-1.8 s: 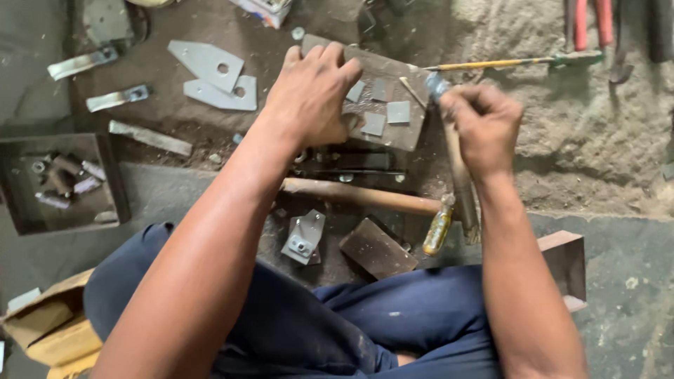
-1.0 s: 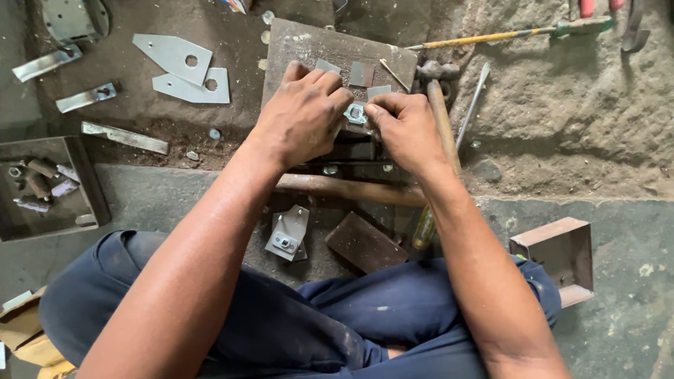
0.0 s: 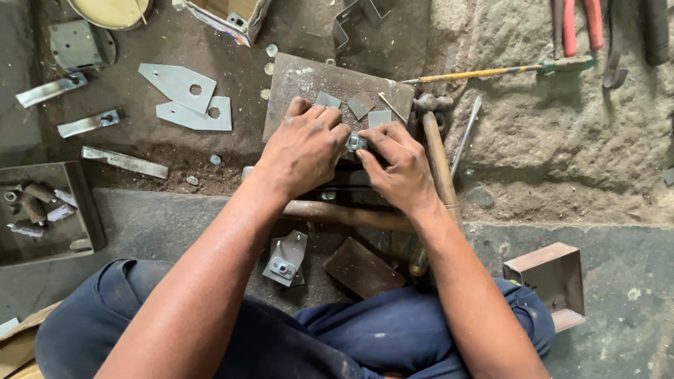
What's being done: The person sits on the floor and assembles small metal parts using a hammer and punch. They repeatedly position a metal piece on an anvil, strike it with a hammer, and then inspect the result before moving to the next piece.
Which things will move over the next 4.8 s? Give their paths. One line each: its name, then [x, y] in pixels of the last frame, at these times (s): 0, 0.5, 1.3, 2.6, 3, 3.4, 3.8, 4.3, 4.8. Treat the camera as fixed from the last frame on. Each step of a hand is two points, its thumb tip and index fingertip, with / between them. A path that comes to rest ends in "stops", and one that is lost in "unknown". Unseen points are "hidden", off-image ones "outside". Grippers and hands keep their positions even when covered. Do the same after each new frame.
oval metal plate with square socket: [355, 142] [356, 142] [324, 55] outside outside outside outside outside outside
thin paste applicator stick: [141, 12] [141, 12] [141, 12] [149, 0] outside hidden outside outside outside
left hand: [341, 148]/[339, 139] [343, 146]/[340, 138] [311, 87]/[305, 69] outside outside outside outside outside outside
right hand: [361, 151]/[360, 132] [362, 150]/[360, 131] [464, 134]/[477, 114] [151, 1]/outside outside unknown

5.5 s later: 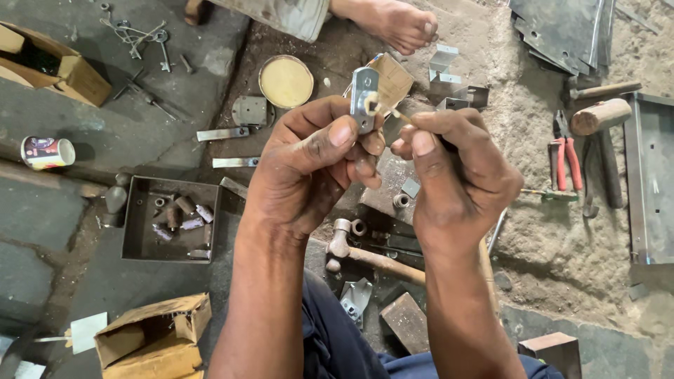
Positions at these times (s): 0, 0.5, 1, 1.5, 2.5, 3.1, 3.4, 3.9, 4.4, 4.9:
oval metal plate with square socket: [365, 100] [310, 63] [307, 78] [446, 188] [437, 222] [432, 222] [431, 222] [430, 223] [486, 136] [385, 79]
thin matchstick: [451, 200] [451, 200] [451, 200] [451, 200] [451, 200] [451, 200] [451, 200] [451, 200] [453, 205] [399, 138]
thin paste applicator stick: [396, 113] [373, 96] hidden hidden hidden hidden hidden hidden hidden hidden
left hand: [345, 126]/[368, 117] [302, 100]/[321, 89] [316, 100]/[306, 89] [436, 197]/[427, 189] [424, 231]/[424, 222] [422, 229]/[418, 222] [422, 229]/[419, 222] [417, 226]/[419, 220] [484, 154]/[474, 147] [247, 32]/[265, 63]
right hand: [424, 136]/[423, 125] [396, 120]/[389, 105] [310, 107]/[313, 99] [458, 215]/[458, 206] [443, 230]/[445, 215] [439, 230]/[440, 216] [438, 229]/[440, 215] [435, 230]/[437, 216] [453, 216]/[458, 208] [416, 149]/[412, 143]

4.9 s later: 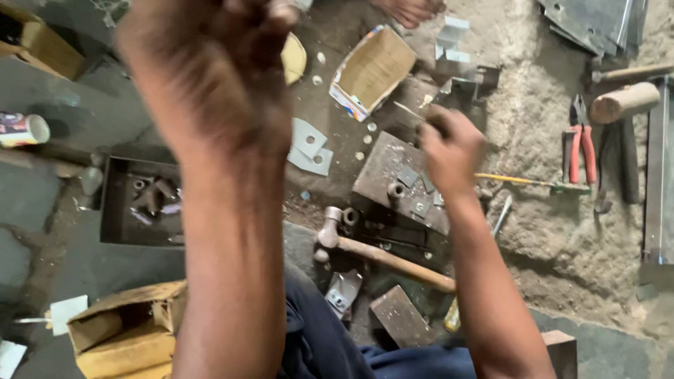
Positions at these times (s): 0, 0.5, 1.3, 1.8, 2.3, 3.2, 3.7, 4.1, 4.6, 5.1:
oval metal plate with square socket: [389, 36] outside [440, 20] [466, 46] [441, 173] [425, 137] [426, 185] [424, 190] stops
thin matchstick: [410, 112] [315, 39] [492, 46] [510, 62] [478, 178] [458, 157] stops
left hand: outside/[232, 2] outside [397, 65]/[438, 62] [425, 86]/[456, 80] [433, 180]/[430, 165] [418, 147]/[413, 141] [411, 192]/[415, 180] [407, 196]/[411, 184] stops
right hand: [428, 126]/[425, 119] [329, 44]/[326, 38] [531, 85]/[541, 63] [541, 92]/[548, 76] [473, 194]/[481, 169] [414, 190]/[424, 172] [427, 196]/[439, 173] [425, 196]/[434, 178] [423, 197]/[432, 181] [424, 195]/[429, 182]

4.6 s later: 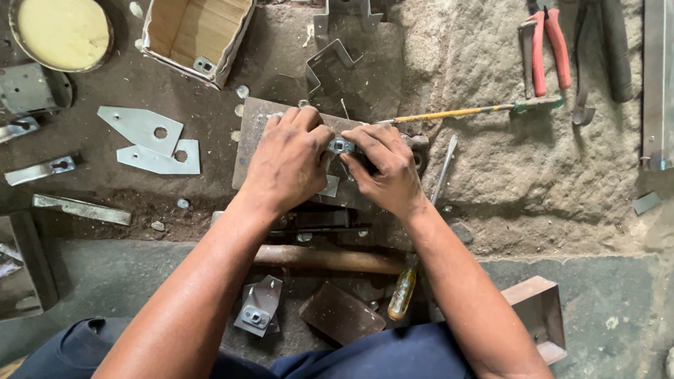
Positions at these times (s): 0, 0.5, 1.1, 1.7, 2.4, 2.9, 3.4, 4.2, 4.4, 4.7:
oval metal plate with square socket: [339, 145] [338, 143] [363, 112] outside [320, 92] [346, 97] outside hidden hidden hidden
thin matchstick: [344, 109] [344, 109] [390, 69] [541, 126] [373, 190] [401, 191] [149, 10] hidden hidden hidden
left hand: [324, 158]/[325, 141] [323, 151]/[322, 140] [325, 137]/[333, 112] [276, 67]/[327, 29] [202, 186]/[330, 116] [242, 190]/[357, 123] [396, 81]/[405, 23] unknown
right hand: [343, 155]/[346, 133] [344, 152]/[342, 135] [365, 131]/[375, 105] [505, 173]/[536, 143] [491, 177]/[495, 167] [538, 166]/[525, 132] [186, 17]/[177, 1] unknown

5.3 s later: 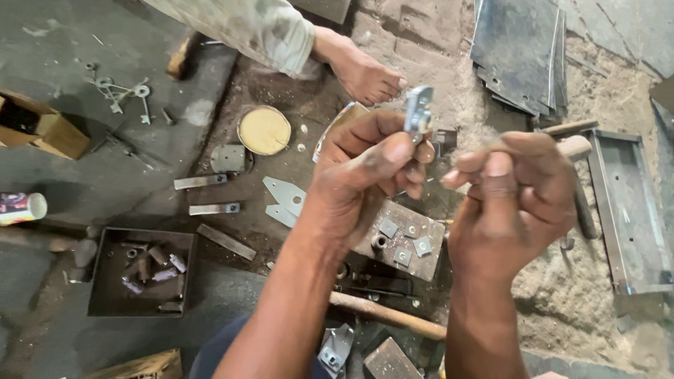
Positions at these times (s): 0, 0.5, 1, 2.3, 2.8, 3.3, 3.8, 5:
oval metal plate with square socket: [419, 113] [377, 220] [375, 222] [371, 222] [369, 220] [364, 77] hidden [397, 258]
thin matchstick: [487, 141] [416, 184] [383, 204] [383, 204] [383, 204] [416, 195] [274, 120] hidden
left hand: [410, 144]/[423, 122] [364, 222]/[367, 213] [360, 227]/[365, 215] [354, 223]/[361, 216] [352, 222]/[359, 215] [357, 97]/[341, 102] [73, 31]/[97, 33] [384, 263]/[373, 251]
right hand: [500, 159]/[504, 144] [396, 225]/[408, 201] [378, 232]/[386, 214] [373, 231]/[381, 213] [374, 229]/[381, 213] [430, 217]/[428, 207] [267, 130]/[274, 113] [416, 251]/[429, 214]

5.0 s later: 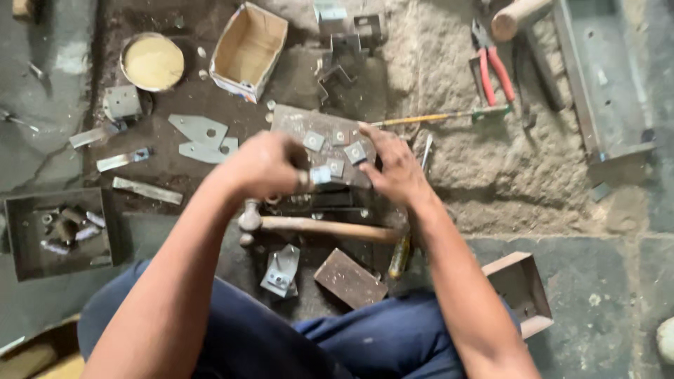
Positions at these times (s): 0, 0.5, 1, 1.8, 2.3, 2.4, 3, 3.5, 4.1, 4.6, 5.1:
oval metal plate with square socket: [319, 175] [307, 231] [297, 276] stops
small grey square metal plate: [313, 140] [313, 140] [313, 140] [303, 140] [303, 137] [305, 129] [436, 173] [445, 170] stops
small rusty square metal plate: [340, 136] [340, 136] [340, 136] [340, 136] [331, 139] [333, 140] [482, 162] stops
small grey square metal plate: [355, 153] [356, 154] [471, 160] [462, 177] stops
small grey square metal plate: [334, 167] [334, 167] [334, 167] [334, 167] [334, 167] [334, 167] [334, 167] [334, 167] [334, 167] [422, 158] [504, 167]
left hand: [304, 182]/[299, 172] [306, 265]/[301, 262] [286, 137]/[303, 121] [285, 142]/[301, 129] [292, 141]/[297, 130] [296, 137]/[296, 124] [417, 183]/[432, 161] [394, 161]/[414, 128] [287, 158]/[271, 133] [308, 168]/[298, 142] [316, 165]/[311, 141]
right hand: [363, 167]/[367, 123] [368, 162]/[361, 117] [472, 170]/[514, 122] [338, 152]/[341, 97] [328, 149]/[352, 100] [332, 147]/[354, 100] [482, 163]/[520, 131] [505, 153]/[548, 129] [331, 185]/[346, 133] [418, 167]/[459, 125] [505, 175]/[551, 157]

